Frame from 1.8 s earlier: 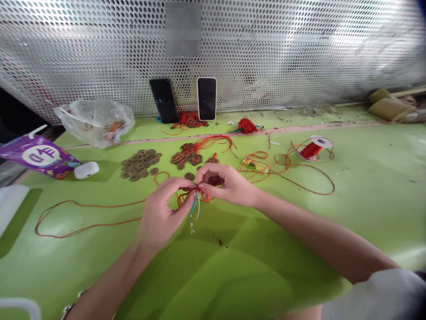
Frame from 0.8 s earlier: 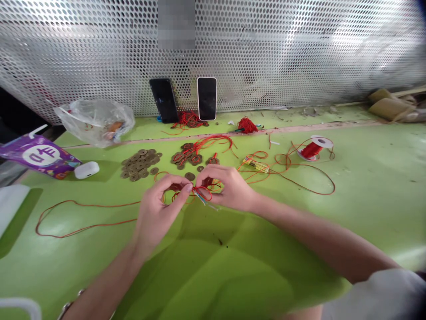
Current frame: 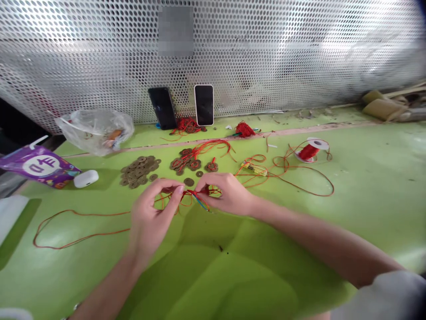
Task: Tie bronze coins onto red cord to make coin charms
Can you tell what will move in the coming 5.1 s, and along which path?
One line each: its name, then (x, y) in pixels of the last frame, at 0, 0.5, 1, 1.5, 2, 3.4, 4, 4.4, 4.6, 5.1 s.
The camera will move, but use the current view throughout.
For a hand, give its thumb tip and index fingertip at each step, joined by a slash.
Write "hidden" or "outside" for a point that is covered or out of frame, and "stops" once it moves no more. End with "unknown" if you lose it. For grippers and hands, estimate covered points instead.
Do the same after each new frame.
long red cord: (189, 192) (179, 198) (186, 197) (193, 191) (194, 191) (208, 191) (208, 190) (206, 195) (207, 194) (212, 206)
short blue and white string: (200, 203) (162, 181) hidden hidden hidden hidden hidden hidden hidden hidden
left hand: (182, 188)/(183, 188) (146, 171)/(145, 170) (105, 167)/(56, 146) (187, 192)/(188, 191) (188, 192)/(190, 192) (192, 196)/(191, 195) (192, 196)/(191, 193) (194, 196)/(193, 195) (198, 199)/(198, 195) (207, 210)/(211, 205)
right hand: (198, 196)/(198, 197) (198, 198)/(198, 200) (197, 194)/(198, 194) (199, 193)/(199, 193) (206, 189)/(204, 189) (227, 194)/(225, 193) (225, 192)/(228, 187) (232, 187)/(225, 175) (222, 199)/(218, 186) (217, 207)/(216, 203)

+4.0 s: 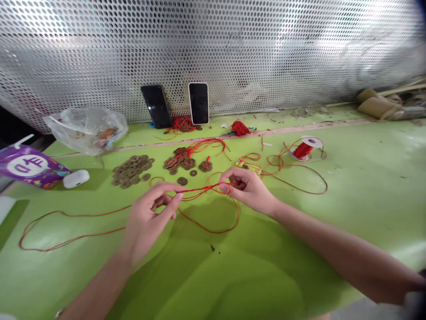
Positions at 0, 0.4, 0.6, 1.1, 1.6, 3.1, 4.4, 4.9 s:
long red cord: (200, 189) (198, 194) (199, 194) (203, 206) (201, 201) (189, 208) (177, 188) (189, 190)
left hand: (182, 195)/(182, 193) (185, 196)/(185, 195) (189, 199)/(190, 194) (199, 210)/(203, 205) (188, 201)/(190, 196) (166, 191)/(167, 191) (124, 176)/(123, 173) (120, 175)/(118, 172)
right hand: (216, 192)/(220, 186) (223, 187)/(217, 174) (214, 199)/(210, 186) (208, 206)/(208, 203) (212, 200)/(213, 201) (214, 207)/(215, 200) (277, 136)/(272, 138) (351, 112)/(327, 128)

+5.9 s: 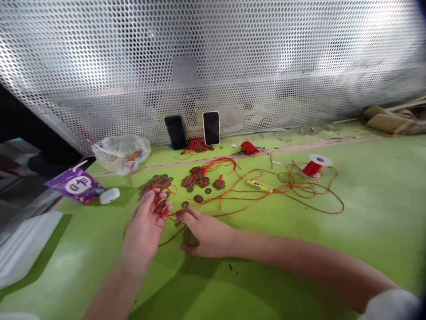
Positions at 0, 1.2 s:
long red cord: (173, 215) (206, 231)
left hand: (154, 195)/(158, 191) (197, 215)/(201, 216)
right hand: (183, 250)/(176, 228) (224, 217)/(197, 204)

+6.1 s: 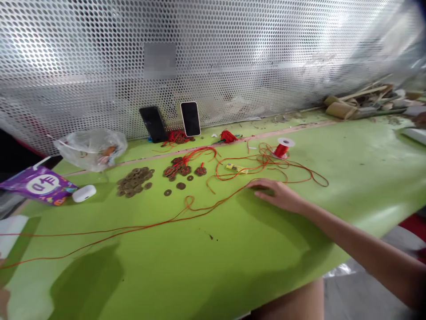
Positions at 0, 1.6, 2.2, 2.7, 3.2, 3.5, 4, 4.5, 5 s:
long red cord: (180, 217) (182, 214) (187, 212) (194, 209) (198, 209) (186, 212) (166, 216) (163, 216) (159, 213)
green utility knife: (223, 140) (223, 140) (223, 140) (223, 140) (223, 140) (223, 140) (225, 141) (242, 134) (235, 151)
right hand: (255, 194)/(247, 189) (332, 172)/(321, 168) (293, 175)/(284, 166) (260, 183)/(258, 185) (259, 182)/(256, 183) (247, 173)/(244, 175) (234, 141)/(234, 136) (250, 135)/(253, 134) (245, 172)/(243, 175)

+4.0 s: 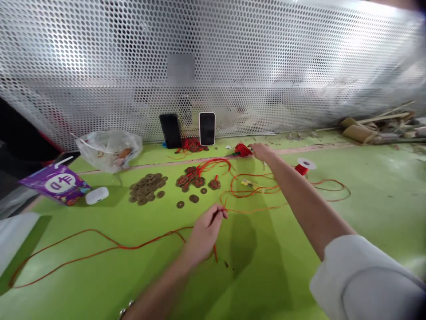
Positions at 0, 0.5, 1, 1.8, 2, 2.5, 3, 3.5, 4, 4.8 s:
green utility knife: (240, 153) (260, 149) (262, 171) (236, 213) stops
left hand: (222, 211)/(226, 219) (222, 205)/(224, 215) (215, 200)/(217, 209) (210, 197)/(212, 204) (215, 199)/(219, 207) (212, 201)/(216, 211) (211, 204)/(214, 216) (218, 203)/(217, 217) stops
right hand: (249, 154)/(249, 149) (267, 150)/(270, 149) (267, 192)/(264, 194) (249, 228)/(259, 246) (248, 228)/(259, 246) (249, 228)/(264, 244) (251, 227)/(265, 244) (250, 230)/(257, 243) (251, 227)/(256, 246) (252, 227)/(255, 245)

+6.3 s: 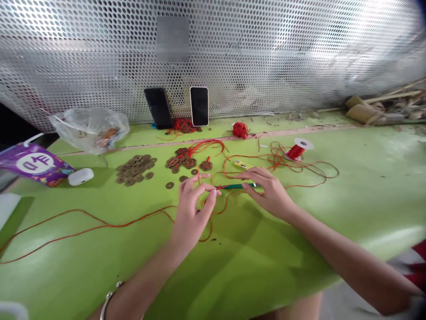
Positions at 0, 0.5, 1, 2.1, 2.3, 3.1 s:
long red cord: (165, 209) (218, 195) (223, 200) (225, 194) stops
left hand: (214, 192)/(218, 197) (214, 196)/(217, 200) (217, 199)/(220, 203) (219, 198)/(218, 203) stops
right hand: (244, 184)/(235, 179) (222, 192)/(222, 195) (225, 199)/(225, 202) (232, 189)/(230, 197) (232, 194)/(224, 181) (230, 196)/(224, 197)

